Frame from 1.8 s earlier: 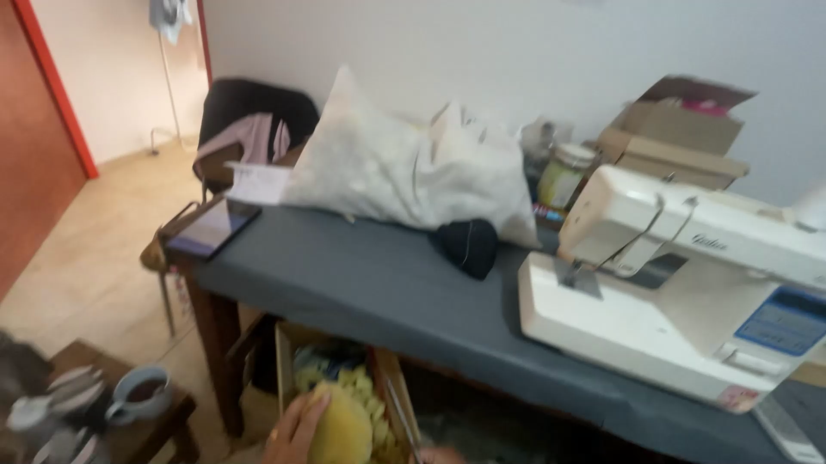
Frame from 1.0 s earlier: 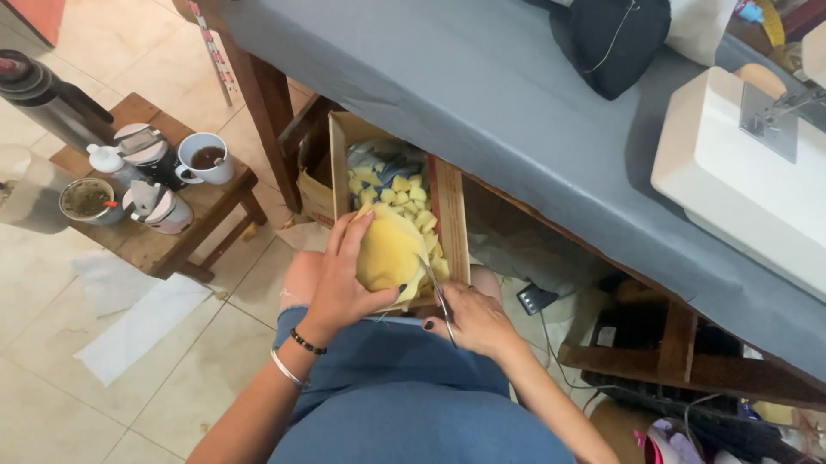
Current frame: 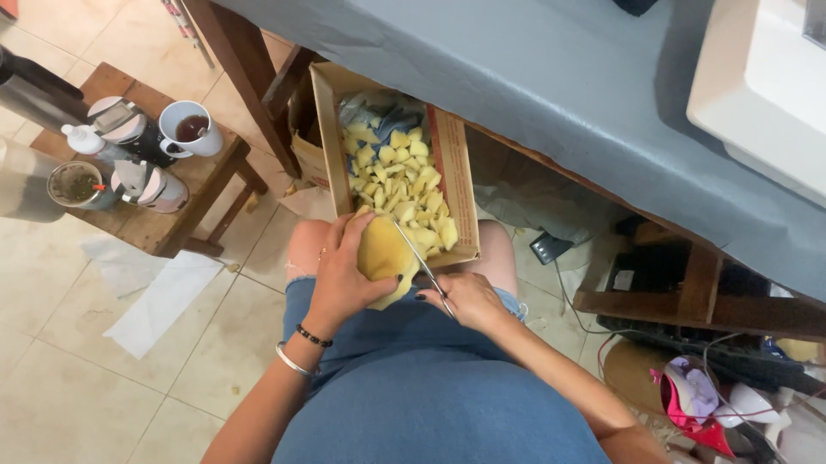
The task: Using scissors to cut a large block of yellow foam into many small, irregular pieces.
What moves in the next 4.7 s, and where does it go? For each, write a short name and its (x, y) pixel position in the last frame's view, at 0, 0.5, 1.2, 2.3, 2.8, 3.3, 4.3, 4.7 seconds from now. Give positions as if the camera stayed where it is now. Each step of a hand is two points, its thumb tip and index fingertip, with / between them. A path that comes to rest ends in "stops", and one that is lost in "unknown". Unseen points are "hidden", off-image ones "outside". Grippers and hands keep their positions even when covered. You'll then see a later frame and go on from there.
large yellow foam block: (386, 260) (378, 261) (396, 272) (374, 275) (371, 281) (388, 300) (393, 293) (383, 283)
metal scissors: (427, 272) (460, 259) (450, 242) (429, 274) (459, 272) (433, 284) (439, 279) (442, 271)
left hand: (397, 283)/(373, 214) (376, 282)/(357, 207) (414, 289)/(389, 218) (387, 269)/(373, 231) (386, 279)/(376, 239) (406, 286)/(406, 266) (409, 278)/(405, 263) (394, 275)/(392, 245)
right hand: (423, 293)/(442, 299) (451, 275)/(448, 284) (419, 272)/(424, 262) (428, 299)/(452, 299) (448, 301)/(467, 290) (435, 323)/(452, 281) (441, 307)/(466, 293) (446, 296)/(468, 291)

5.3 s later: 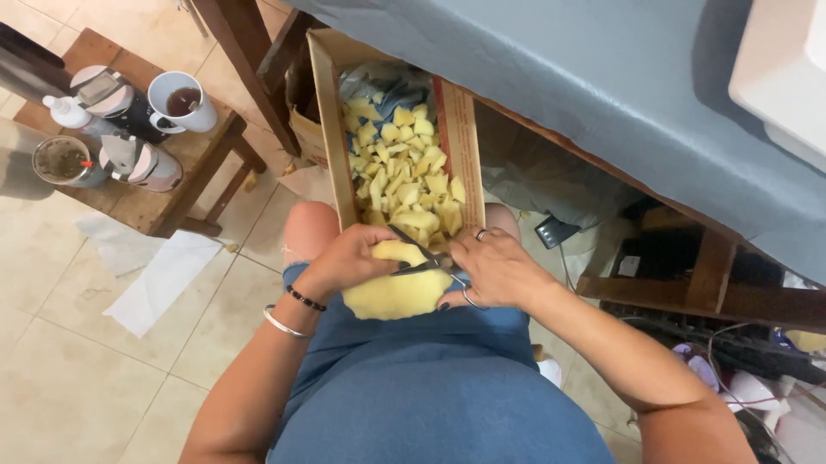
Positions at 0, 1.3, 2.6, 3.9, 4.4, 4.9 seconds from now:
large yellow foam block: (396, 281) (394, 257) (391, 270) (382, 278) (383, 270) (389, 275)
metal scissors: (434, 263) (456, 247) (428, 258) stops
left hand: (407, 269)/(412, 250) (390, 268)/(384, 198) (418, 260)/(402, 235) (398, 280)/(394, 241) (401, 271)/(391, 234) (412, 275)/(402, 243)
right hand: (440, 308)/(457, 254) (436, 269)/(448, 255) (430, 285)/(458, 274) (421, 299)/(442, 260) (429, 290)/(455, 286) (430, 292)/(453, 279)

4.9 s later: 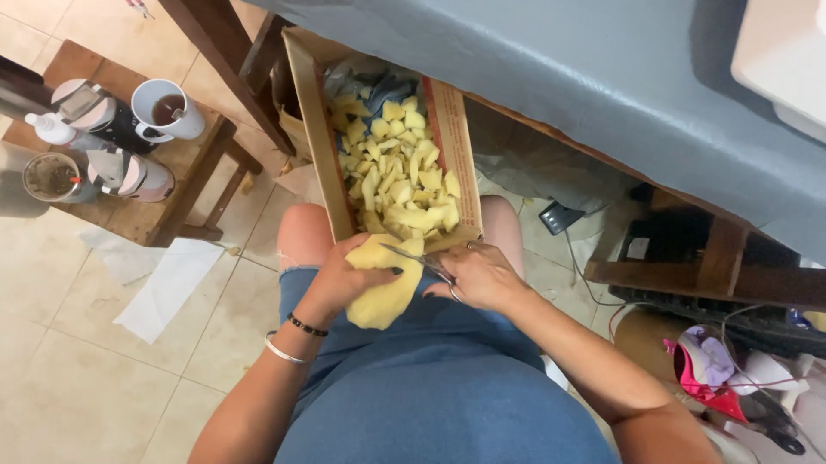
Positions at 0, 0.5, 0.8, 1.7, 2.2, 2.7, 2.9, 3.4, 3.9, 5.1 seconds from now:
large yellow foam block: (383, 280) (375, 280) (376, 283) (380, 276) (395, 279) (382, 282) (389, 294) (386, 290) (385, 287) (396, 257)
metal scissors: (427, 263) (420, 264) (419, 265) (491, 274) (456, 262) (447, 283) (434, 281) (430, 274) (427, 274) (473, 225)
left hand: (406, 279)/(396, 246) (397, 284)/(386, 246) (398, 286)/(389, 247) (383, 289)/(380, 227) (412, 299)/(394, 238) (393, 285)/(389, 248) (404, 295)/(404, 256) (402, 279)/(397, 255) (412, 278)/(402, 259) (415, 313)/(413, 295)
right hand: (427, 294)/(452, 279) (424, 297)/(450, 284) (421, 296)/(449, 284) (464, 288)/(471, 274) (421, 281)/(427, 262) (443, 329)/(464, 291) (435, 324)/(458, 284) (436, 308)/(464, 293) (428, 303)/(458, 287) (421, 263)/(417, 257)

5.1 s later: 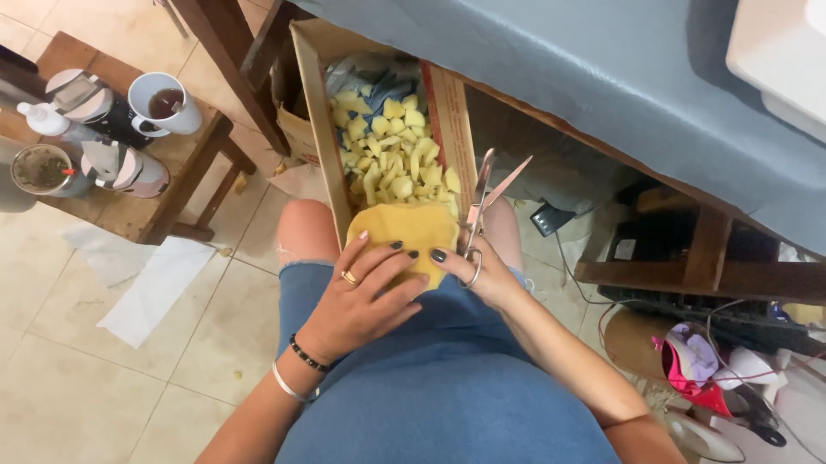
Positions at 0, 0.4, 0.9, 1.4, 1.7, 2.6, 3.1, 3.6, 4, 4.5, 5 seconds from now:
large yellow foam block: (404, 242) (402, 264) (408, 277) (411, 278) (403, 285) (401, 282) (398, 276) (396, 275) (391, 262) (408, 231) (417, 276)
metal scissors: (479, 213) (472, 242) (469, 248) (469, 249) (459, 256) (435, 263) (442, 254) (439, 253) (452, 245) (474, 205) (443, 230)
left hand: (424, 297)/(423, 278) (394, 272)/(376, 233) (398, 283)/(395, 244) (394, 283)/(397, 247) (417, 315)/(404, 224) (418, 275)/(415, 246) (421, 259)/(412, 251) (422, 260)/(412, 239) (417, 264)/(401, 215) (405, 257)/(368, 177) (426, 303)/(413, 250)
right hand: (428, 249)/(423, 245) (422, 287)/(426, 265) (425, 298)/(427, 260) (427, 300)/(428, 257) (419, 307)/(414, 265) (441, 306)/(462, 266) (445, 287)/(468, 276) (439, 283)/(462, 274) (439, 275)/(457, 264) (440, 240)/(441, 235) (414, 290)/(415, 271)

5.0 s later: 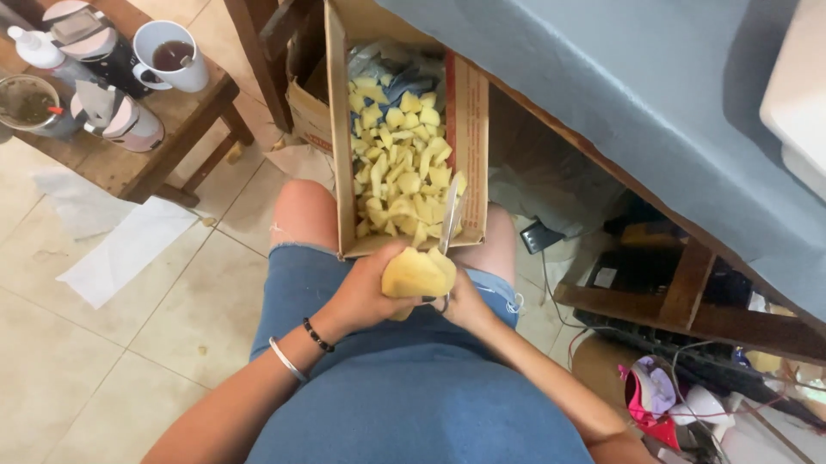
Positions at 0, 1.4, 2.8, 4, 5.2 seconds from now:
large yellow foam block: (416, 275) (379, 250) (400, 273) (400, 271) (392, 271)
metal scissors: (448, 232) (424, 259) (456, 233) (430, 257) (429, 254)
left hand: (422, 303)/(416, 248) (401, 238)/(393, 227) (426, 289)/(417, 211) (391, 227)/(403, 266) (429, 271)/(415, 253)
right hand: (411, 289)/(414, 269) (415, 290)/(433, 286) (422, 251)/(417, 246) (422, 300)/(446, 276) (430, 286)/(458, 267)

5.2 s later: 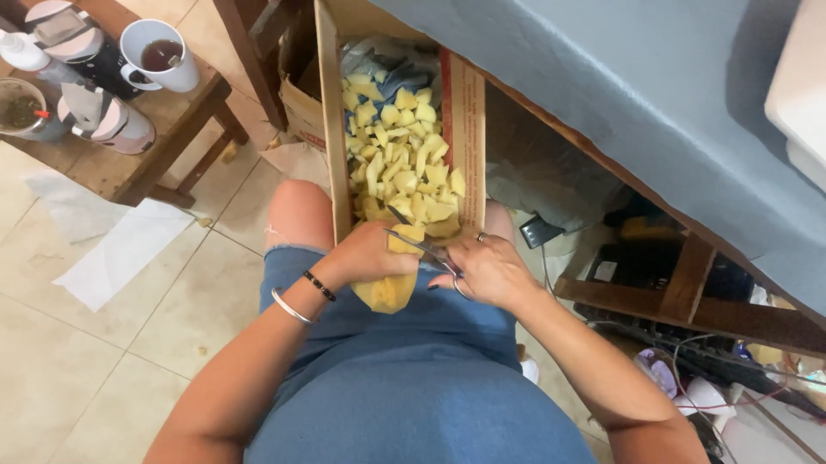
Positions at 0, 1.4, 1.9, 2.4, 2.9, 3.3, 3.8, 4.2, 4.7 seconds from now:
large yellow foam block: (390, 271) (384, 281) (388, 279) (387, 263) (402, 231) (430, 264) (428, 303) (398, 265) (384, 246)
metal scissors: (427, 253) (430, 261) (431, 252) (444, 242) (480, 235) (510, 237) (486, 269) (484, 239) (438, 278)
left hand: (428, 270)/(413, 252) (415, 279)/(409, 264) (423, 276)/(420, 256) (421, 265)/(408, 244) (418, 264)/(419, 249) (428, 327)/(398, 256) (406, 387)/(404, 228) (402, 306)/(371, 215) (395, 252)/(362, 214)
right hand: (428, 286)/(456, 265) (440, 290)/(466, 268) (438, 285)/(460, 254) (449, 273)/(472, 263) (471, 254)/(443, 255) (451, 268)/(454, 254) (447, 282)/(425, 288) (455, 264)/(444, 271) (427, 327)/(448, 291)

